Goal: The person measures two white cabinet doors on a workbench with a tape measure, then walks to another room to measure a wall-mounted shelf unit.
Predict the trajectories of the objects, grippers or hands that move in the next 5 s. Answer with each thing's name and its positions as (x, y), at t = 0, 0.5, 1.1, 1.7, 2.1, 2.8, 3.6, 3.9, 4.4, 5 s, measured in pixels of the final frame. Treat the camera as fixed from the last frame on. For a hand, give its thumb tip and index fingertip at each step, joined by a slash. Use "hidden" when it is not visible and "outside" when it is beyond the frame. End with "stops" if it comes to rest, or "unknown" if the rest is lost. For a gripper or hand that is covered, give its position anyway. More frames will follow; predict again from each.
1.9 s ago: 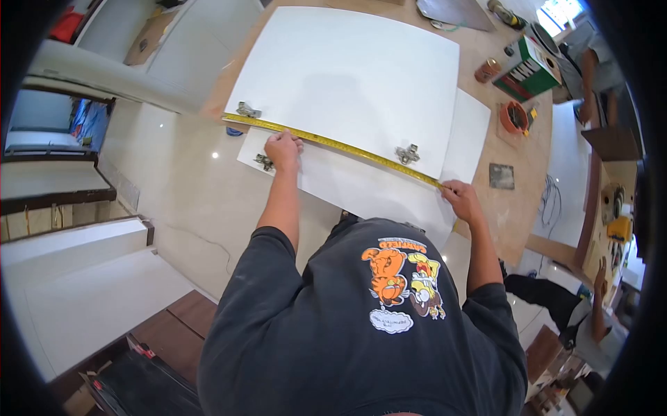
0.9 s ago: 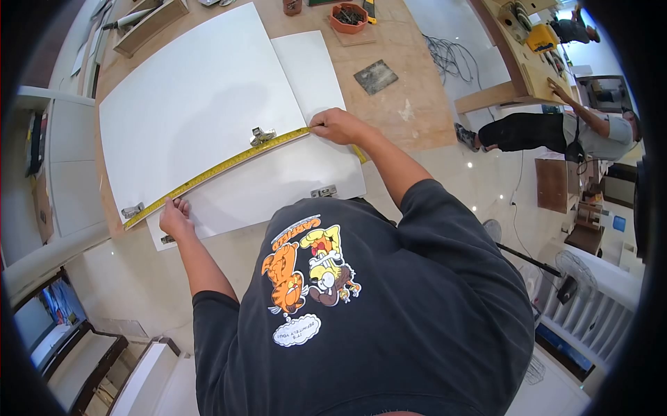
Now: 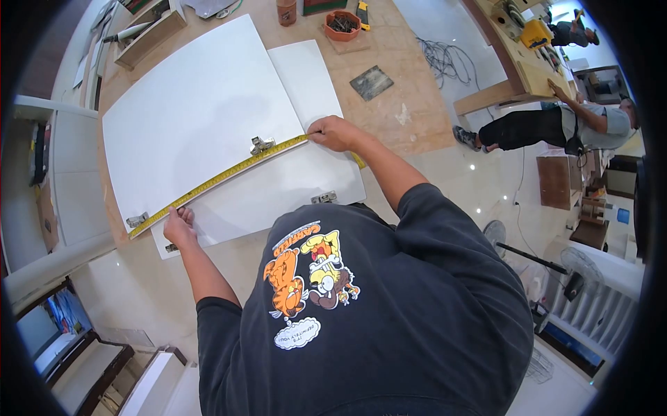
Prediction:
yellow tape measure: (221, 177) (229, 194) (231, 179) (312, 111) (298, 113) (288, 96) (288, 86) (289, 85) (296, 90) (298, 91)
left hand: (170, 207)/(177, 210) (170, 219)/(180, 217) (189, 182)/(195, 175) (244, 196)/(248, 190) (257, 189)/(257, 182) (262, 150)/(251, 151) (280, 126)/(264, 130) stops
right hand: (312, 138)/(311, 136) (326, 161)/(323, 161) (371, 192)/(369, 192) (377, 209)/(374, 215) (348, 202)/(346, 207) (343, 201)/(340, 206) (343, 181)/(339, 185) (342, 180)/(337, 183) (346, 183)/(341, 188) (348, 179)/(345, 183)

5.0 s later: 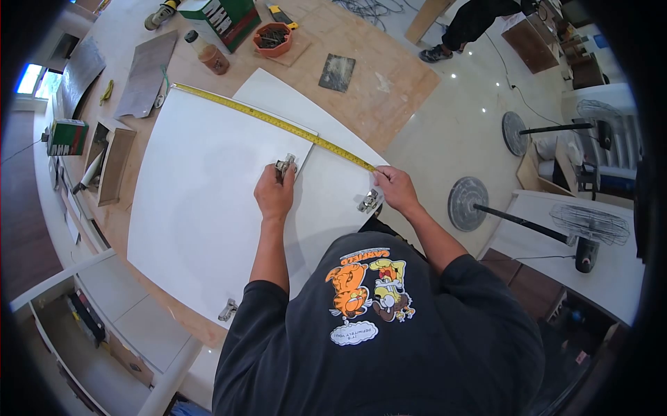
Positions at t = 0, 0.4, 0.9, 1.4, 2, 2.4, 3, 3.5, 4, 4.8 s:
yellow tape measure: (281, 125) (283, 125) (276, 116) (326, 122) (351, 147) (360, 147) (370, 150) (370, 150) (369, 150) (362, 144)
right hand: (377, 173)/(376, 177) (377, 173)/(375, 173) (377, 174)/(375, 178) (430, 214)/(427, 220) (433, 227)/(430, 234) (439, 227)/(436, 232) (442, 222)/(438, 222) stops

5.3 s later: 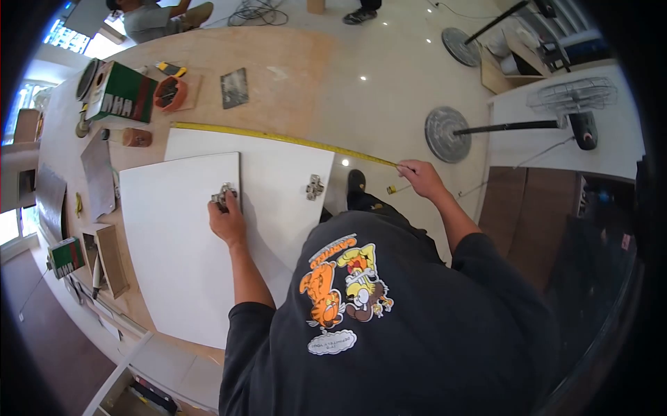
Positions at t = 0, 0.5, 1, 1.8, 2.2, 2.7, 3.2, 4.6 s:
yellow tape measure: (290, 139) (290, 139) (290, 139) (290, 139) (290, 139) (289, 139) (291, 139) (349, 10)
white cabinet door with hinges: (185, 244) (188, 242) (186, 243) (187, 239) (187, 237) (186, 237) (188, 237) (266, 44)
left hand: (229, 192)/(226, 203) (229, 191)/(227, 205) (229, 192)/(226, 205) (228, 191)/(226, 202) (229, 190)/(226, 201) (229, 189)/(226, 200) (229, 190)/(226, 201) (412, 10)/(402, 4)

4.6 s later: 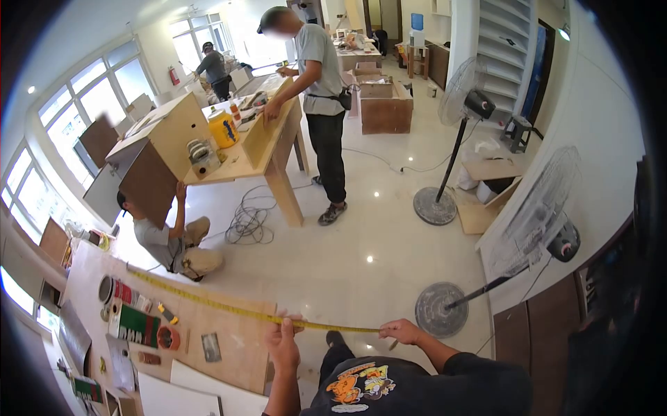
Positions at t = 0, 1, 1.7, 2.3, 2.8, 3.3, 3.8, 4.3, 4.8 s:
yellow tape measure: (255, 315) (425, 104) (411, 71) (427, 54) (471, 64) (510, 76) (543, 76) (563, 94) (558, 87)
left hand: (287, 321)/(284, 310) (402, 110)/(402, 113) (347, 143)/(345, 145) (371, 106)/(371, 109) (411, 89)/(410, 89) (486, 80)/(488, 83) (521, 89)/(521, 91) (546, 104)/(546, 105) (551, 96)/(551, 98)
right hand: (383, 333)/(379, 333) (402, 147)/(401, 152) (402, 87)/(402, 90) (414, 67)/(413, 70) (455, 68)/(454, 70) (491, 74)/(490, 76) (524, 78)/(525, 80) (554, 91)/(554, 92) (552, 87)/(552, 88)

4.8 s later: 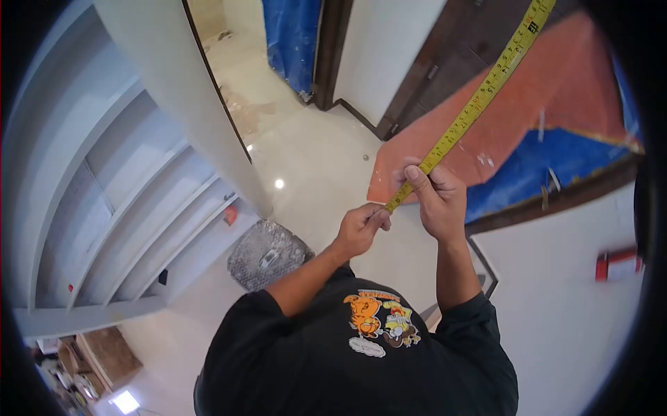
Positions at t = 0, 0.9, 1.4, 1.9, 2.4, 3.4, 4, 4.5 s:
yellow tape measure: (469, 112) outside outside outside outside stops
left hand: (384, 213)/(388, 219) (236, 5)/(240, 7) outside outside outside outside outside outside
right hand: (412, 171)/(404, 164) (285, 3)/(284, 7) outside outside outside outside outside outside

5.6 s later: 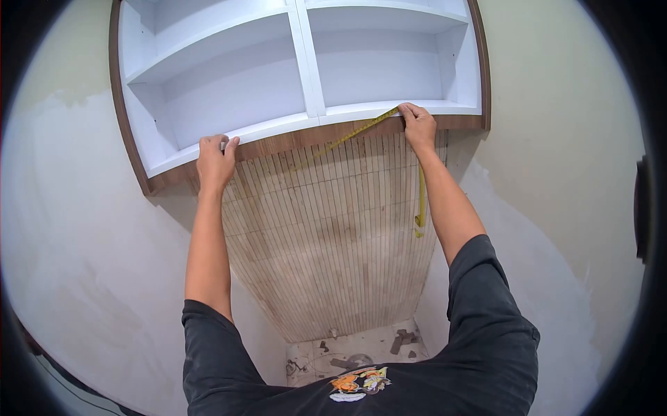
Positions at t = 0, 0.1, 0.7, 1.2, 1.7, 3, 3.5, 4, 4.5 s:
yellow tape measure: (370, 125) (352, 143) (371, 141) (347, 119) (315, 146) (308, 105) stops
left hand: (235, 139)/(225, 142) (250, 149)/(240, 146) (391, 224)/(374, 193) (333, 213)/(314, 188) (269, 170)/(264, 157) (241, 127)/(236, 110) (249, 126)/(239, 108) stops
right hand: (401, 106)/(403, 104) (401, 106)/(402, 104) (361, 98)/(363, 98) (413, 74)/(420, 82) (425, 94)/(431, 105) (403, 93)/(401, 98) stops

